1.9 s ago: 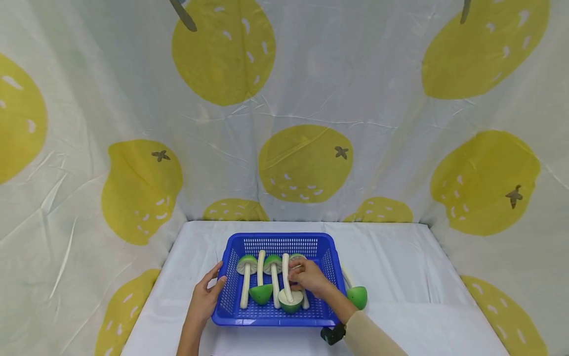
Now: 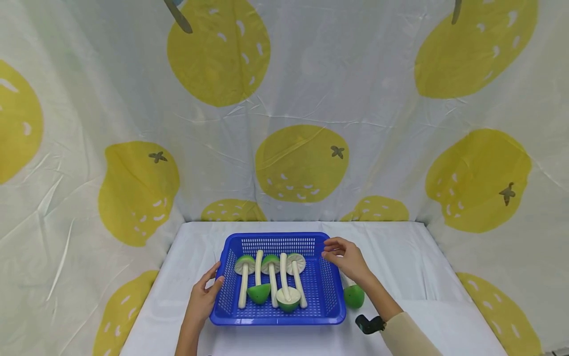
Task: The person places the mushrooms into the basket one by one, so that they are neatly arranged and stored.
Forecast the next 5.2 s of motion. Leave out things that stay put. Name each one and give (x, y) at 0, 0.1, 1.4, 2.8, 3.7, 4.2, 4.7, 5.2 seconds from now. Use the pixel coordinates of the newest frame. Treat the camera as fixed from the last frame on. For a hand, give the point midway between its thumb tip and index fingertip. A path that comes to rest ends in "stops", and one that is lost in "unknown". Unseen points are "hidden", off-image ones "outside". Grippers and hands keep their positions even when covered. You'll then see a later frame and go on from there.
green-capped toy mushroom: (352, 292) (352, 292) (352, 292) (353, 291) (359, 277) (353, 269) (342, 265) (334, 264)
right hand: (330, 249) (332, 249) (353, 260) (352, 274) (363, 261) (358, 250) (346, 246) (338, 245)

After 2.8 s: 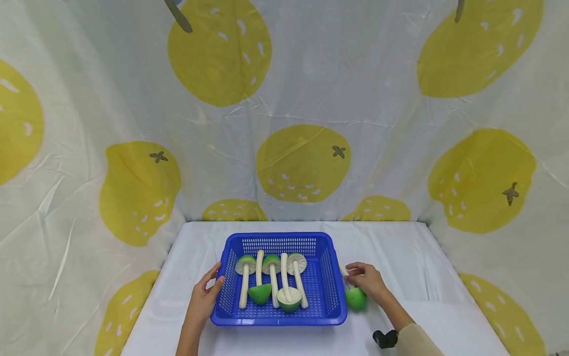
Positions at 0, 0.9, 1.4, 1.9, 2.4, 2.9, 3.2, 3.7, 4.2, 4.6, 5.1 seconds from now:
green-capped toy mushroom: (354, 292) (360, 278) (354, 269) (343, 266) (334, 265) (329, 268) (325, 271) (319, 275) (315, 280) stops
right hand: (353, 275) (364, 261) (359, 250) (347, 247) (339, 246) (332, 248) (328, 251) (322, 255) (320, 259) stops

